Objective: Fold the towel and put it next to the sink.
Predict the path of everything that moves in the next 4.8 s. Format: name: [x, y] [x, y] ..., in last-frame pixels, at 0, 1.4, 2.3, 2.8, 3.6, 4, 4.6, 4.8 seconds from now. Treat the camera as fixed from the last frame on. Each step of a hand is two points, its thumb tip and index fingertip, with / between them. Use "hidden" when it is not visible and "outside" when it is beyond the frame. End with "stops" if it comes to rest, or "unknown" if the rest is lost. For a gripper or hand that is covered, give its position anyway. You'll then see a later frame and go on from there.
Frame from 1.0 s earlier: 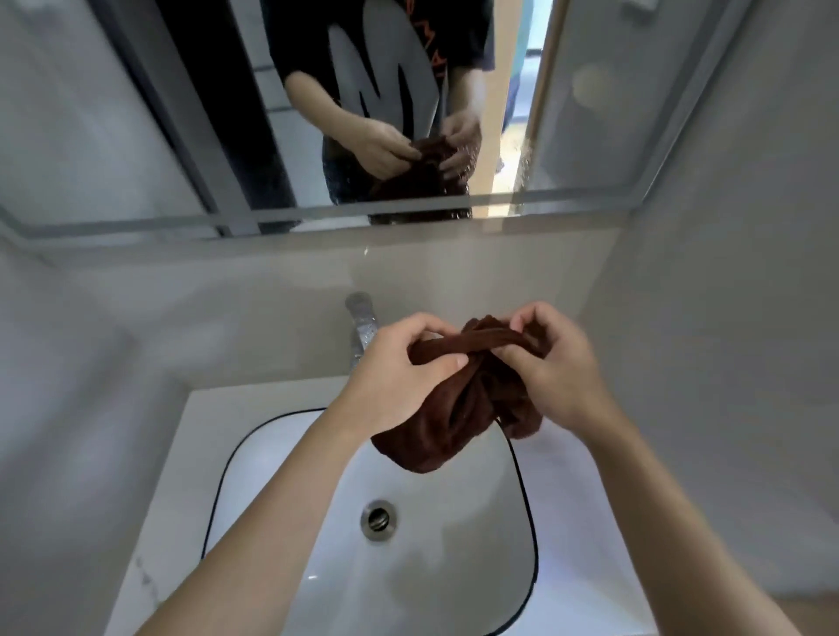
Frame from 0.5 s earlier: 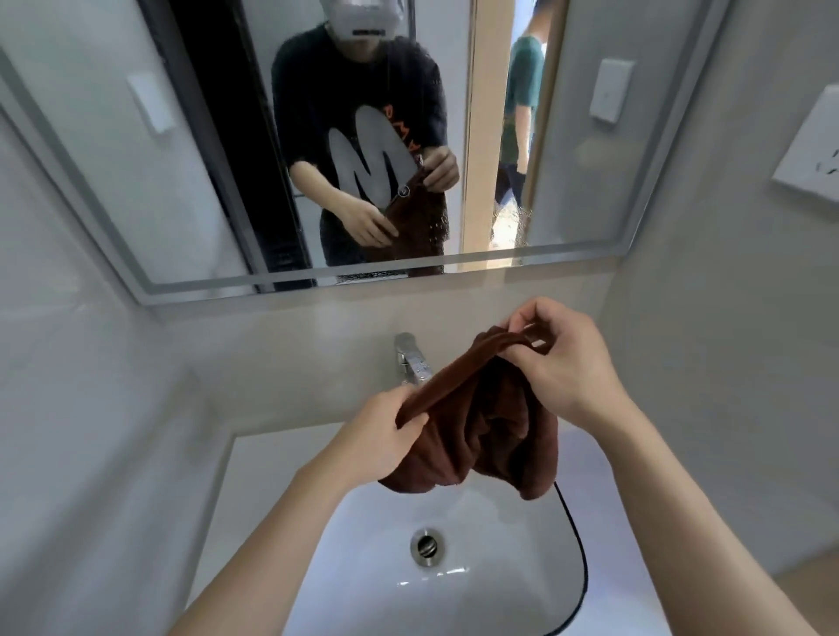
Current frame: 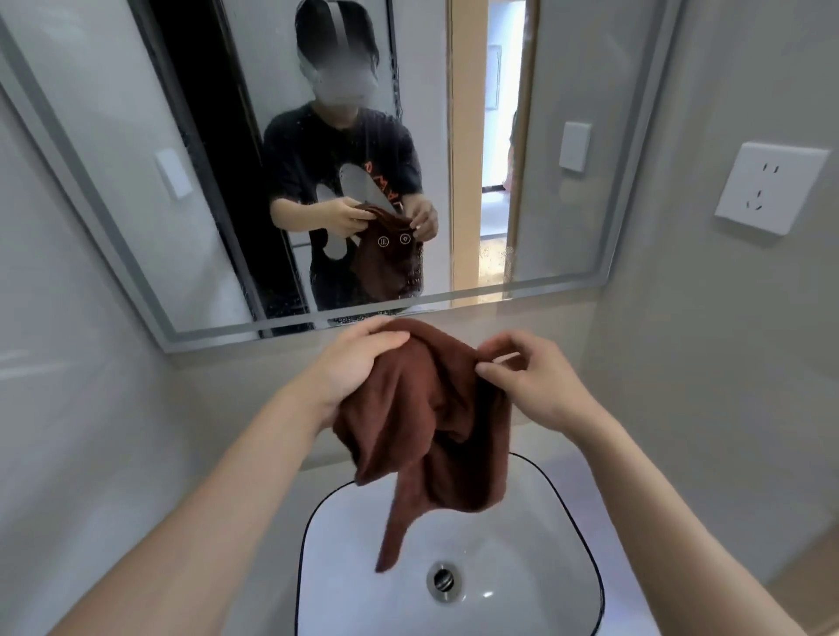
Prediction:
dark brown towel: [426, 420] [480, 345] [414, 326] [424, 438] [444, 454] [393, 479] [400, 460] [418, 441]
left hand: [406, 339]/[419, 331] [407, 300]/[427, 312] [401, 336]/[415, 341] [415, 371]/[449, 375] [452, 442]/[442, 411] [372, 447]/[364, 419] [357, 439]/[337, 402] [371, 445]/[373, 391]
right hand: [477, 367]/[479, 356] [431, 173]/[409, 172] [448, 103]/[454, 127] [451, 348]/[442, 369] [438, 383]/[421, 349] [444, 410]/[416, 400] [490, 410]/[458, 383] [463, 419]/[448, 371]

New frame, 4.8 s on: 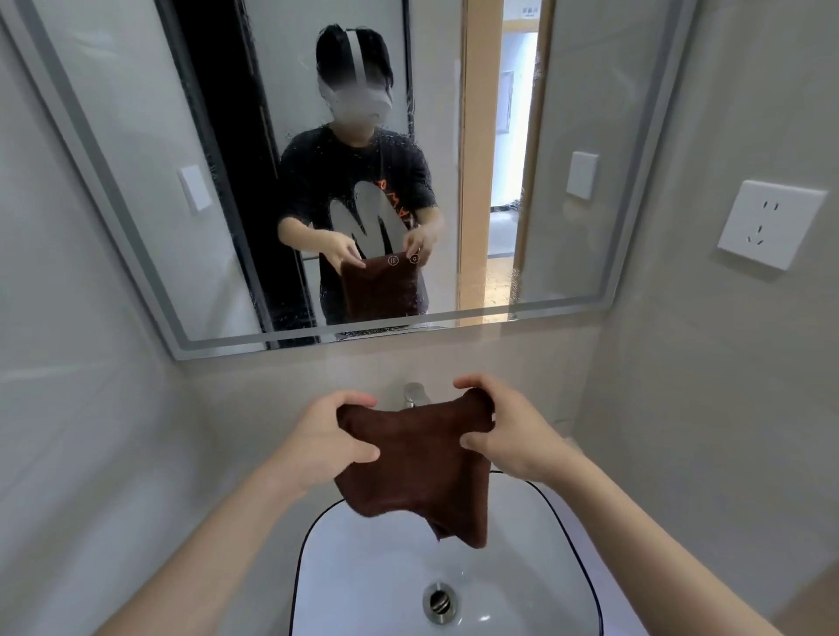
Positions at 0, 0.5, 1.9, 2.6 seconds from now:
dark brown towel: [419, 459] [407, 375] outside outside
left hand: [374, 460]/[377, 407] [359, 331]/[364, 310] outside outside/[249, 623]
right hand: [465, 439]/[452, 390] [479, 316]/[486, 310] [281, 630]/[268, 622] outside/[270, 600]

